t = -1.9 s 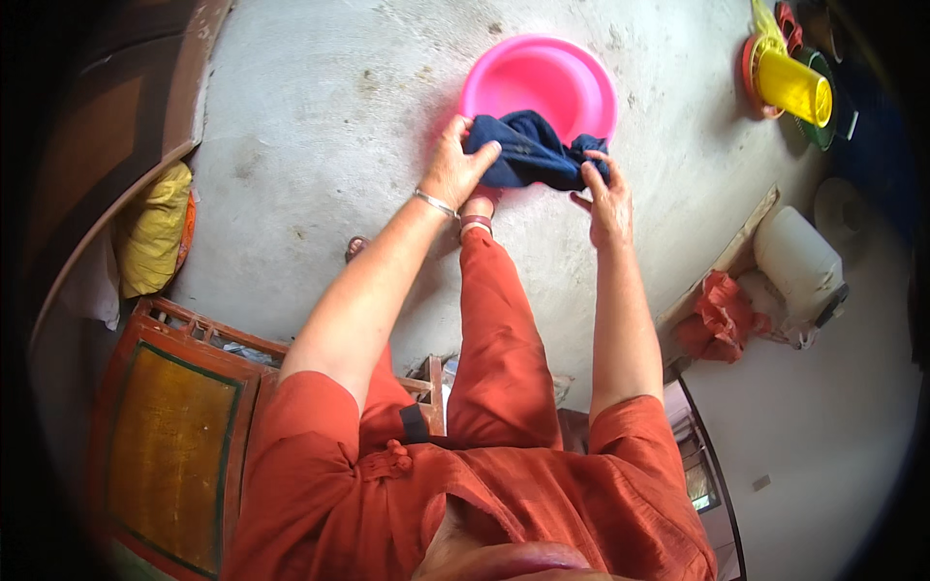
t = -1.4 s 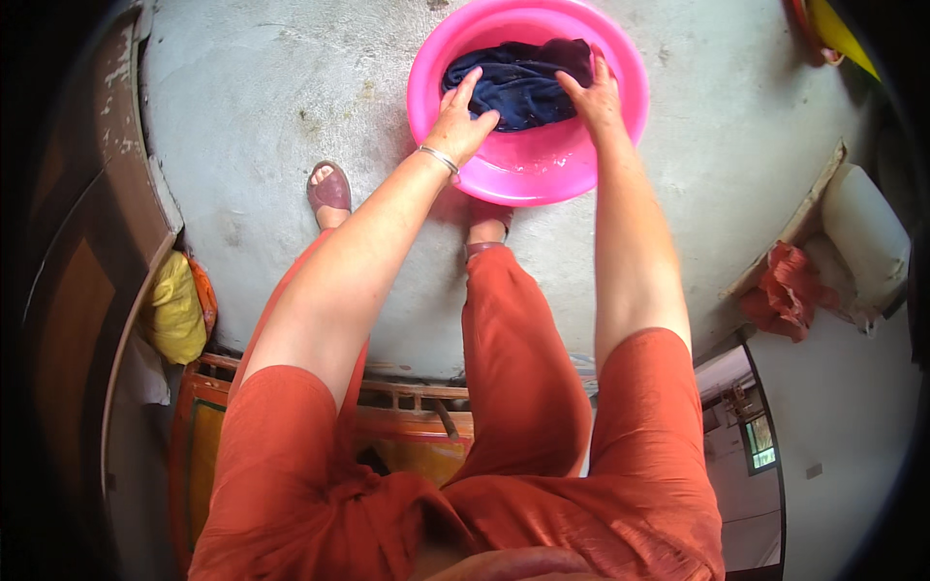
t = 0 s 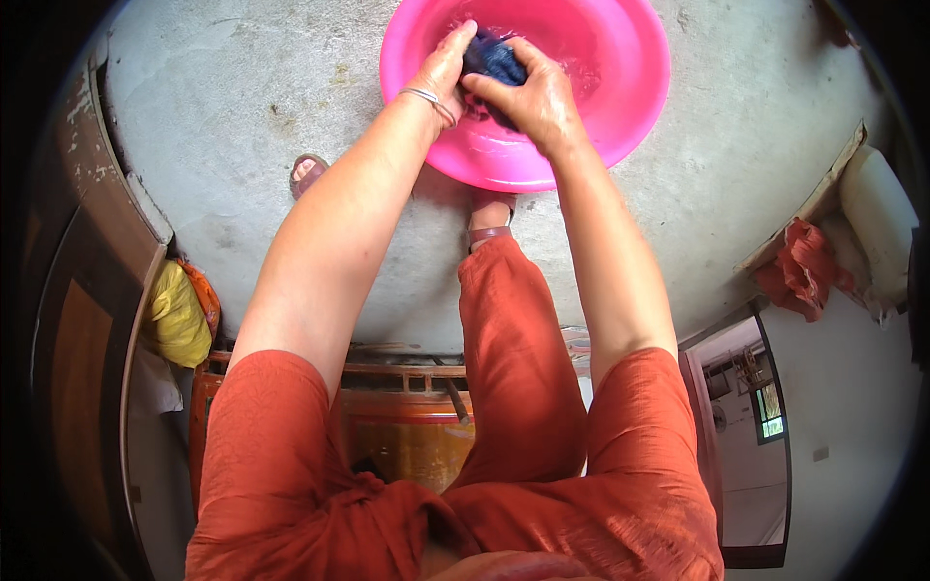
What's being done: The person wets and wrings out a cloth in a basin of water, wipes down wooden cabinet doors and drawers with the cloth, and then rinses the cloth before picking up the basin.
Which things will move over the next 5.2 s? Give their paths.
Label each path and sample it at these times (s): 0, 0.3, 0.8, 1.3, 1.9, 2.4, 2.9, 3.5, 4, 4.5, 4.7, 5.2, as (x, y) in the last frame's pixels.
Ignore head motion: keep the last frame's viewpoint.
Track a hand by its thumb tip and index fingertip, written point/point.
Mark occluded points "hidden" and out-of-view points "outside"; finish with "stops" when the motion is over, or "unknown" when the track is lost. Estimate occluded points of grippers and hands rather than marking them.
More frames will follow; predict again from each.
dark blue cloth: (494, 61) (509, 67) (516, 57) (484, 93) (485, 66) (547, 217) (622, 222) (658, 301) (591, 190) (633, 252) (661, 447) hidden
left hand: (474, 22)/(490, 42) (494, 35)/(505, 40) (504, 51)/(458, 37) (483, 36)/(501, 57) (494, 97)/(445, 72) (554, 74)/(576, 108) (692, 250)/(670, 223) (700, 353)/(681, 316) (594, 231)/(564, 184) (625, 300)/(567, 239) (614, 457)/(596, 404) unknown
right hand: (468, 84)/(487, 61) (520, 48)/(542, 59) (528, 58)/(560, 33) (487, 45)/(507, 49) (541, 109)/(529, 83) (560, 306)/(576, 275) (660, 164)/(655, 122) (700, 190)/(687, 186) (626, 109)/(609, 131) (633, 261)/(664, 192) (723, 476)/(780, 379) unknown

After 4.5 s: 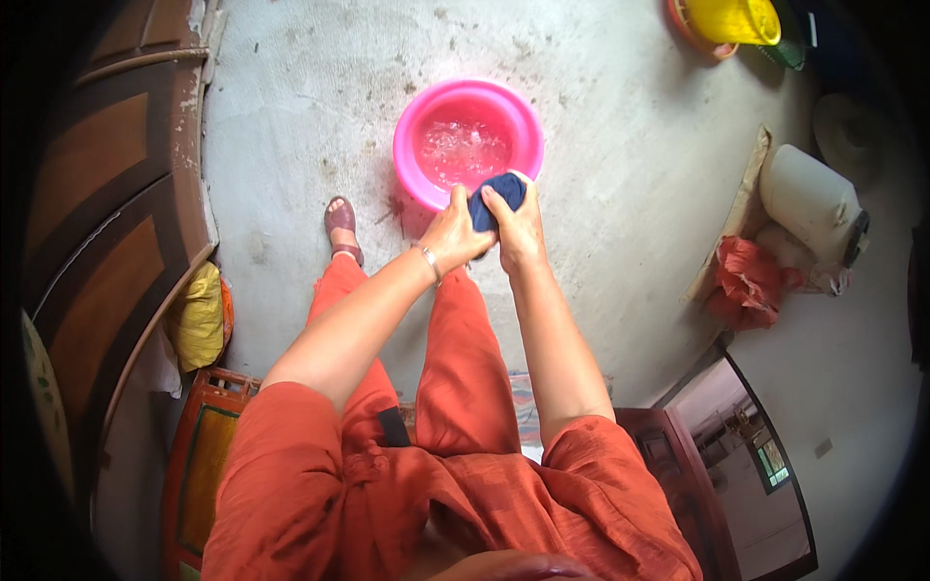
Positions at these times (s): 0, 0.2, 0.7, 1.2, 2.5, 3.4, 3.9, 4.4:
dark blue cloth: (496, 200) (502, 245) (562, 489) hidden hidden hidden hidden hidden
left hand: (499, 227)/(467, 206) (484, 263)/(470, 241) (491, 448)/(514, 421) unknown
right hand: (485, 192)/(508, 173) (516, 220)/(541, 189) (533, 529)/outside unknown

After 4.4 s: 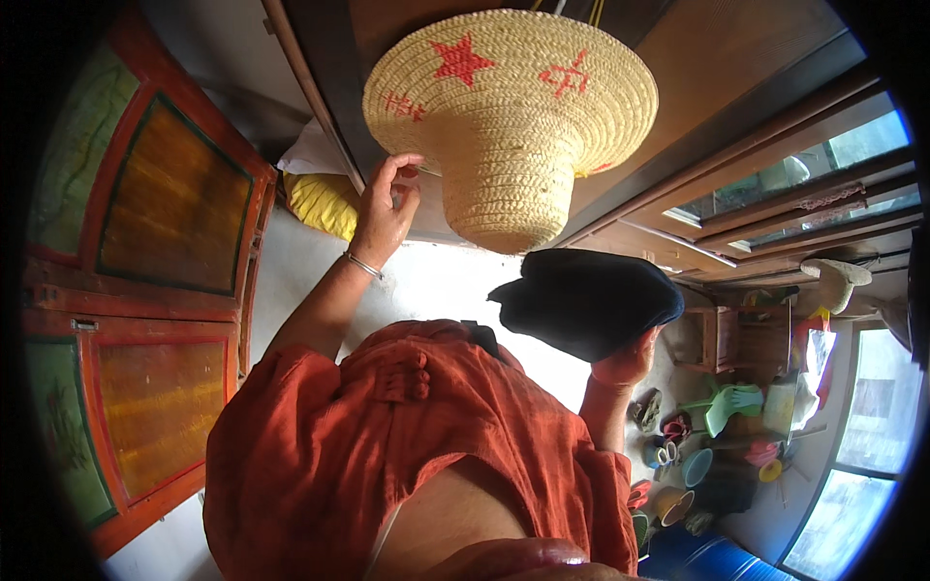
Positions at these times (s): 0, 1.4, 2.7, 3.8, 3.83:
dark blue cloth: (589, 301) (626, 170) (507, 199) (461, 186) (460, 186)
left hand: (414, 188)/(418, 160) (324, 173)/(312, 166) (351, 141)/(309, 128) (335, 142)/(326, 127) (335, 144)/(326, 128)
right hand: (652, 335)/(656, 288) (701, 93)/(727, 87) (499, 194)/(490, 184) (454, 169)/(438, 158) (449, 173)/(433, 163)

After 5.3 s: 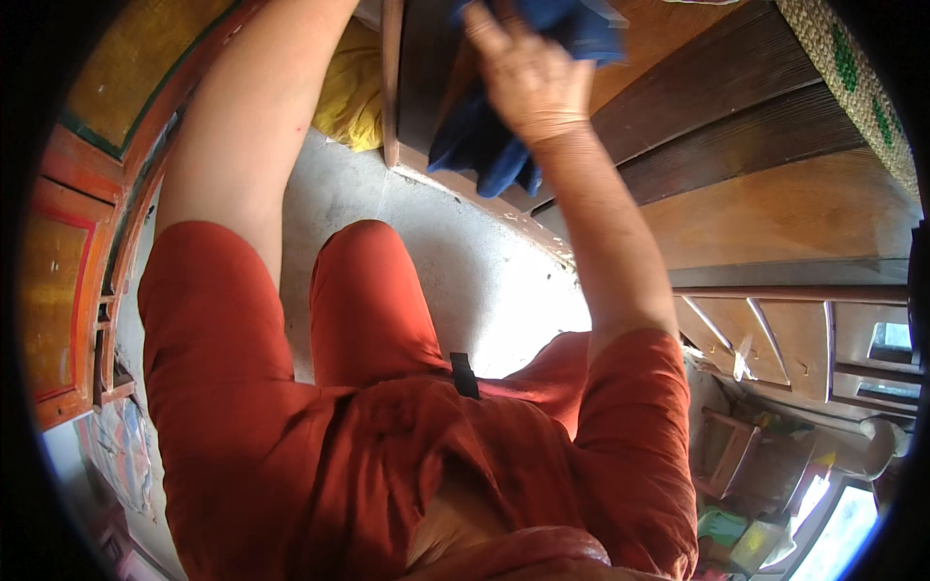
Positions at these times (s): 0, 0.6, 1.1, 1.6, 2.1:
dark blue cloth: (511, 87) (572, 150) (553, 173) (738, 181) (675, 208)
right hand: (502, 55)/(473, 11) (571, 161)/(543, 128) (541, 189)/(514, 164) (763, 158)/(795, 139) (670, 197)/(682, 179)

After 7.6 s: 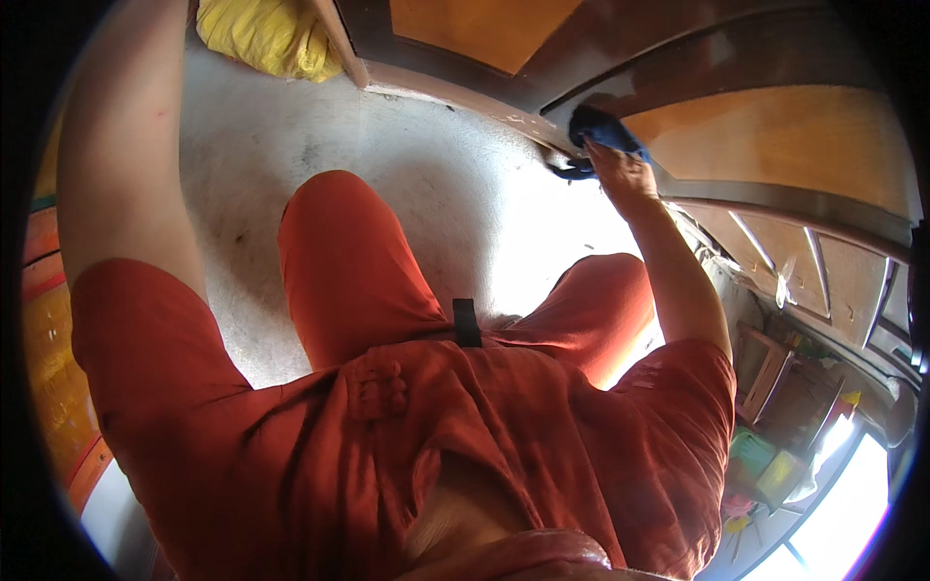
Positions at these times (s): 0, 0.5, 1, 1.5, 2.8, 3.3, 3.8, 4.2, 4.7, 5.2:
dark blue cloth: (599, 138) (619, 166) (550, 152) (720, 109) hidden (788, 12) (526, 1) (427, 37) (570, 140) (626, 185)
right hand: (601, 166)/(588, 144) (639, 187)/(676, 151) (531, 177)/(564, 133) (671, 78)/(752, 130) unknown

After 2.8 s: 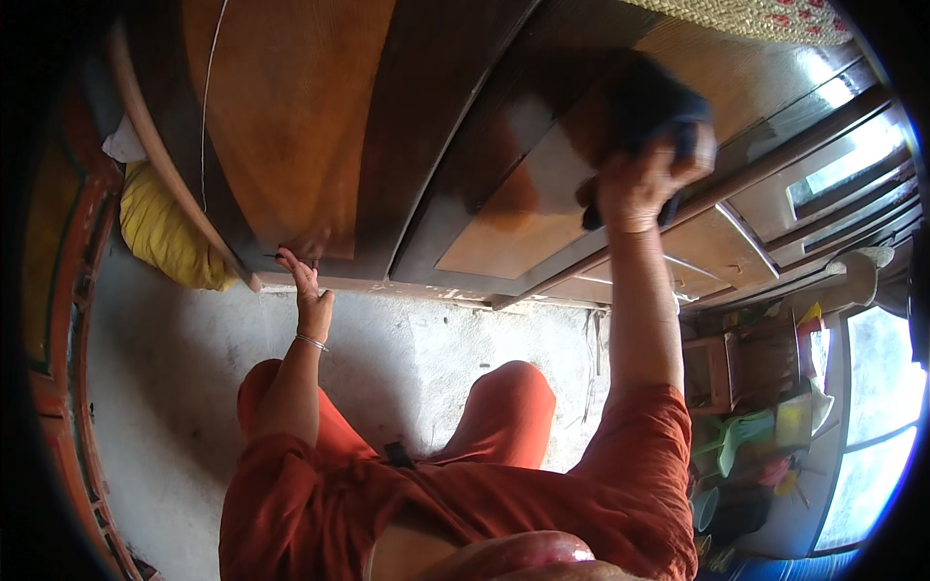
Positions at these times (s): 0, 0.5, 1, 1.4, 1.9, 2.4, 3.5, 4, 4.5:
dark blue cloth: (647, 119) (480, 116) (338, 204) (292, 242) (430, 285) (489, 301) (345, 298) (329, 292) (484, 310)
left hand: (327, 290)/(281, 246) (333, 290)/(291, 245) (335, 286)/(291, 240) (278, 274)/(247, 265) (300, 291)/(254, 258) (299, 286)/(251, 260) (306, 292)/(254, 263) (300, 280)/(253, 256) (296, 283)/(255, 258)
right hand: (624, 143)/(643, 122) (452, 153)/(436, 126) unknown

